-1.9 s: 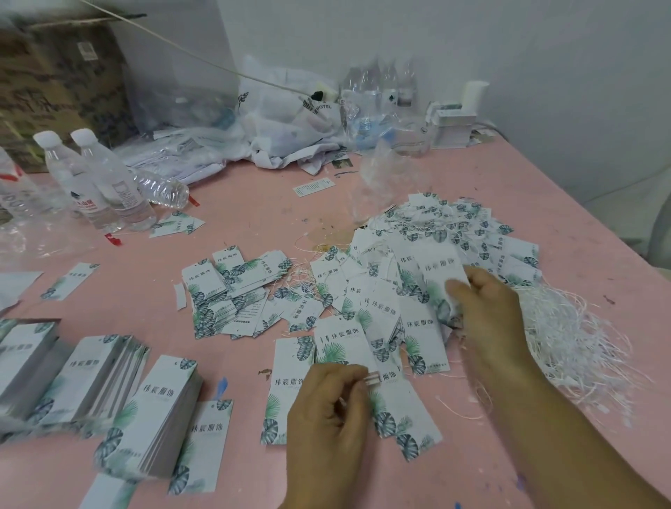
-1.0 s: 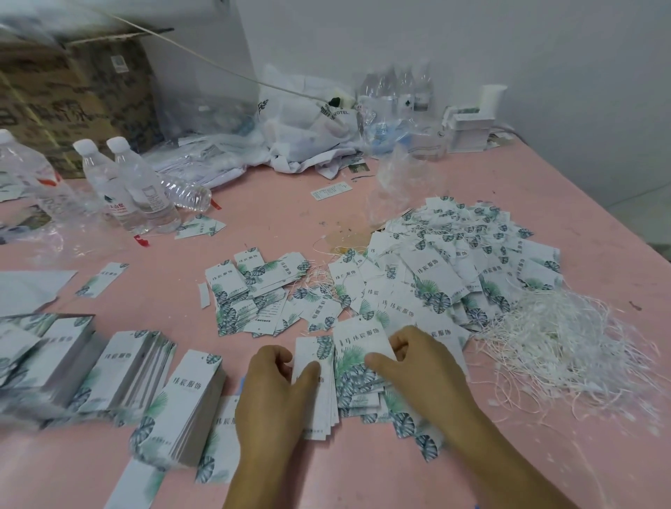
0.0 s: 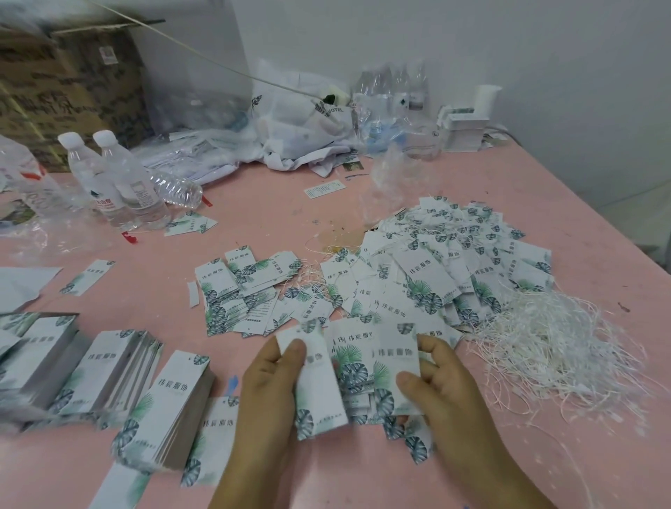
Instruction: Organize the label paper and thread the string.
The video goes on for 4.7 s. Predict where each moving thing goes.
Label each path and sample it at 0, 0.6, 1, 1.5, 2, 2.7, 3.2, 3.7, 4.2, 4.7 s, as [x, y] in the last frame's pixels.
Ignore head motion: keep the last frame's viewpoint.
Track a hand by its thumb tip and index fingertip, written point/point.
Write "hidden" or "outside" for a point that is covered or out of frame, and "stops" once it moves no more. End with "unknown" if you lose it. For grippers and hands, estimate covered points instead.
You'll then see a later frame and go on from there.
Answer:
white leaf-print label: [312, 380] [376, 385] [367, 401] [378, 410] [379, 411] [385, 417] [390, 415] [390, 407] [394, 431] [394, 439]
white leaf-print label: [396, 367] [356, 348] hidden hidden hidden [357, 391] [358, 395] [367, 399] [362, 402] [358, 394]
thin white string: hidden hidden hidden [466, 392] [471, 330] [397, 377] [394, 371] [394, 375] [399, 372] [393, 380]
left hand: [302, 346]/[312, 340] [373, 370]/[347, 338] [378, 389]/[382, 355] [393, 389]/[400, 365] [391, 390]/[407, 373] [393, 400]/[394, 370] [399, 408]/[395, 372] [403, 411]/[399, 372] [405, 414]/[411, 383] [405, 406]/[395, 376]
right hand: [397, 375]/[399, 339] [383, 385]/[378, 380] [403, 367]/[401, 351] [455, 407]/[463, 404] [485, 334]/[472, 337] [395, 374]/[393, 358] [395, 376]/[395, 375] [396, 376]/[395, 380] [392, 387]/[399, 380] [389, 399]/[399, 396]

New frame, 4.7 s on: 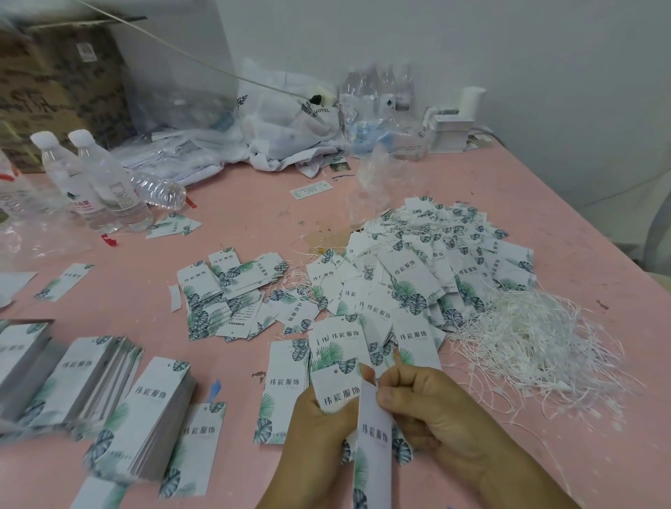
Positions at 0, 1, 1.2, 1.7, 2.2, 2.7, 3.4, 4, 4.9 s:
white leaf-print label: [374, 443] [365, 432] [362, 433] [387, 463] [393, 471] [401, 480] [410, 474] [397, 443] [359, 402]
white leaf-print label: [338, 399] [307, 381] [299, 378] [327, 389] [347, 395] [366, 406] [375, 406] [349, 417] [335, 421]
thin white string: [375, 382] [351, 388] [342, 383] [364, 386] [379, 405] [390, 399] [383, 378] [377, 390] [325, 373]
left hand: [387, 409]/[378, 378] [353, 382]/[343, 355] [338, 368]/[325, 342] [368, 385]/[355, 364] [355, 384]/[358, 368] [372, 389]/[378, 381] [365, 395]/[390, 387] [331, 360]/[340, 370] [288, 350]/[297, 351]
right hand: [371, 402]/[382, 399] [390, 387]/[386, 387] [416, 359]/[412, 364] [359, 395]/[362, 387] [369, 387]/[373, 389] [371, 392]/[374, 391] [376, 382]/[373, 394] [411, 370]/[397, 366] [372, 385]/[364, 367]

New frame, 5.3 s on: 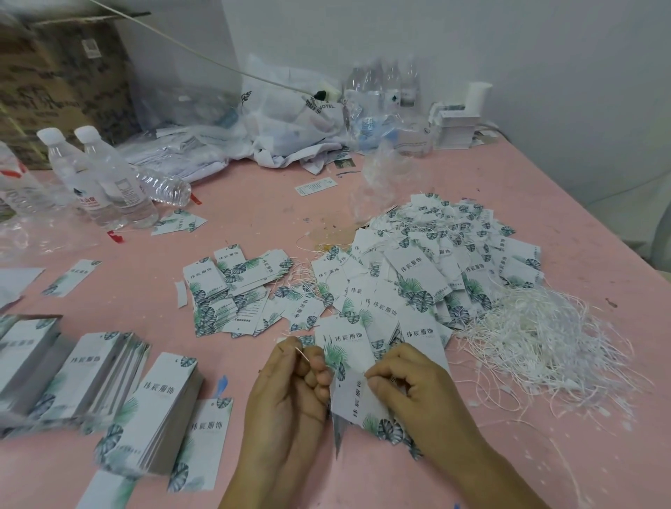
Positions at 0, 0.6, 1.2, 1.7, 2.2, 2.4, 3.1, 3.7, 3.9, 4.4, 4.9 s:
white leaf-print label: [362, 402] [352, 388] [359, 425] [370, 433] [375, 430] [376, 430] [375, 432] [374, 419] [354, 435] [397, 374] [397, 375]
white leaf-print label: [338, 425] [331, 383] [349, 424] [358, 440] [361, 438] [363, 439] [362, 441] [364, 425] [359, 443] [405, 383] [400, 380]
thin white string: [327, 368] [322, 372] [351, 392] [385, 379] [382, 383] [382, 383] [381, 385] [343, 383] [312, 376] [354, 364] [372, 373]
left hand: [296, 346]/[303, 349] [288, 345]/[284, 343] [305, 348]/[291, 350] [387, 400]/[381, 381] [376, 387]/[376, 393] [378, 389]/[380, 396] [385, 400]/[384, 382] [341, 376]/[342, 380] [306, 359]/[308, 359] [344, 363]/[344, 364] [373, 385]/[378, 379]
right hand: [369, 378]/[363, 381] [391, 372]/[385, 379] [401, 400]/[382, 386] [393, 380]/[385, 359] [383, 387]/[386, 366] [387, 388]/[384, 368] [385, 394]/[384, 378] [374, 406]/[361, 355] [348, 431]/[329, 399] [391, 375]/[370, 348] [390, 374]/[373, 346]

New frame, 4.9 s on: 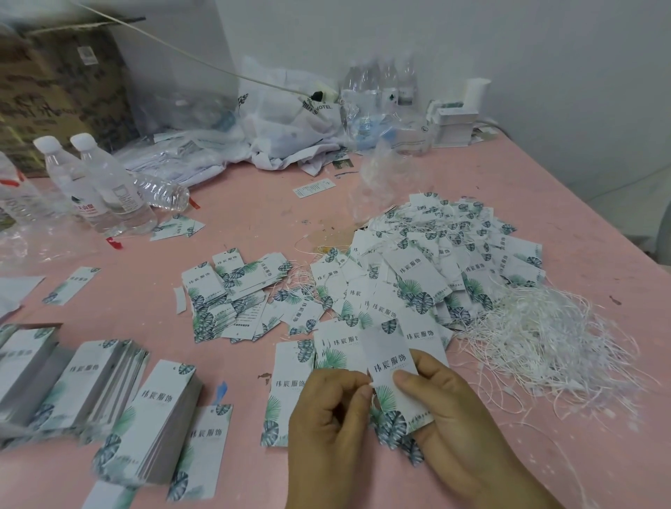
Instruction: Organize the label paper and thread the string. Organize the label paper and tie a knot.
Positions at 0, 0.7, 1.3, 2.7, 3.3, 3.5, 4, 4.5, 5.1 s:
white leaf-print label: [396, 380] [416, 286] stops
white leaf-print label: [399, 385] [426, 286] hidden hidden hidden hidden hidden hidden hidden
white leaf-print label: [288, 391] [288, 391] [295, 391] [290, 392] [309, 388] [345, 398] [346, 411] [353, 418] [371, 444]
white leaf-print label: [340, 346] [340, 346] [340, 357] [391, 362] [389, 364] [371, 380] [370, 397] hidden hidden
thin white string: hidden hidden hidden hidden hidden hidden hidden [475, 369] [458, 335]
left hand: [372, 390]/[377, 384] [350, 381]/[353, 362] [287, 366]/[280, 357] [288, 375]/[276, 381] [307, 364]/[315, 369] [348, 373]/[341, 368] [358, 387]/[365, 361] [368, 388]/[355, 354] [384, 405]/[376, 390]
right hand: [389, 379]/[371, 350] [418, 291]/[410, 277] [355, 351]/[367, 340] [398, 363]/[390, 360] [398, 366]/[389, 369] [368, 385]/[360, 386] [418, 366]/[419, 371] [474, 394]/[474, 403] [473, 332]/[472, 336]

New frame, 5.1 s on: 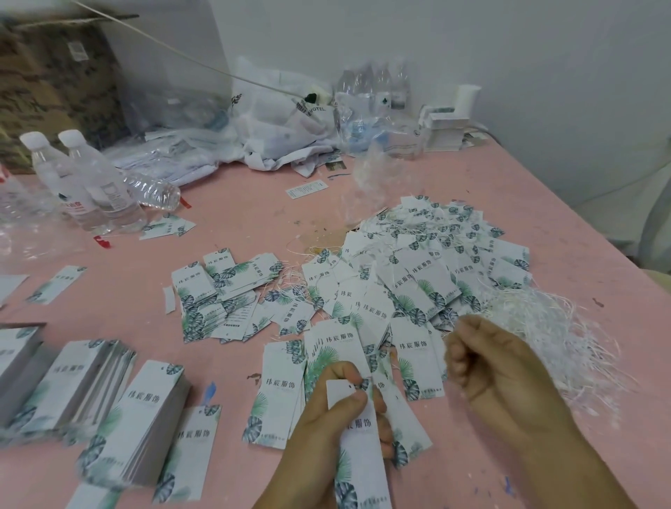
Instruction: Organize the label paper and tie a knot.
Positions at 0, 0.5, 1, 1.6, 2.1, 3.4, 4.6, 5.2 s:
white leaf-print label: [359, 443] [357, 447] [342, 439] [355, 451] [355, 438] [363, 428] [354, 423] [376, 457]
white leaf-print label: hidden hidden hidden hidden hidden [331, 409] [295, 390] [317, 399]
thin white string: [446, 335] [354, 379] [368, 385] [363, 387] [375, 380] [369, 378] [349, 375] [377, 387]
left hand: [372, 404]/[365, 389] [369, 388]/[368, 392] [347, 375]/[358, 379] [367, 391]/[390, 386] [354, 396]/[372, 374] [377, 405]/[372, 381] [329, 367]/[330, 372] [354, 389]/[348, 382]
right hand: [460, 332]/[459, 335] [364, 408]/[366, 408] [387, 391]/[388, 388] [365, 389]/[356, 379] [380, 376]/[373, 380] [363, 388]/[368, 370] [392, 370]/[384, 370] [352, 399]/[358, 376]

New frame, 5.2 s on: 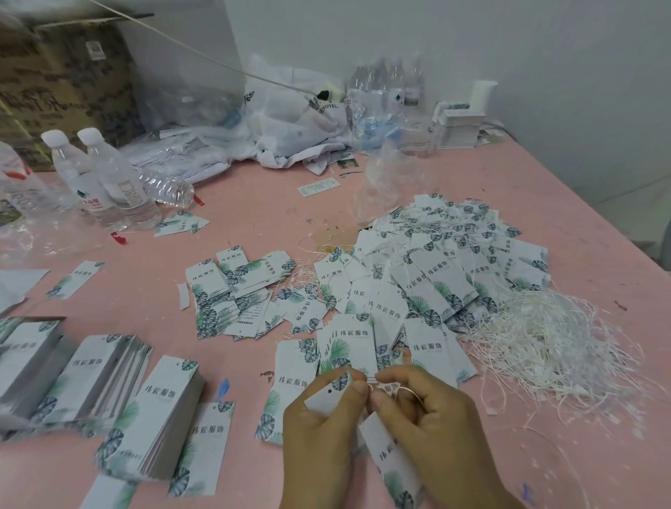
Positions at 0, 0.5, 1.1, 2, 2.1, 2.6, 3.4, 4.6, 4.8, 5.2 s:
white leaf-print label: [391, 460] [406, 463] [407, 474] [416, 469] [414, 463] [374, 423] [395, 428] [389, 414] [383, 422] [360, 406]
white leaf-print label: [331, 399] [353, 410] [367, 402] [378, 420] [372, 412] [358, 402] [389, 423] [384, 418] [378, 422] [337, 399]
thin white string: [392, 388] [403, 393] [396, 399] [376, 384] [375, 380] [374, 374] [389, 382] [403, 375] [405, 370] [389, 360]
left hand: [369, 390]/[362, 382] [376, 393]/[380, 388] [382, 407]/[379, 403] [374, 386]/[372, 392] [362, 380]/[363, 390] [314, 355]/[325, 359] [378, 391]/[374, 380] [382, 401]/[380, 397] [370, 388]/[365, 389] [307, 356]/[313, 362]
right hand: [366, 400]/[373, 377] [378, 395]/[376, 394] [379, 399]/[377, 384] [375, 392]/[373, 391] [380, 382]/[379, 388] [424, 367]/[413, 370] [412, 393]/[400, 372] [419, 372]/[412, 370] [421, 365]/[418, 367] [447, 349]/[434, 344]

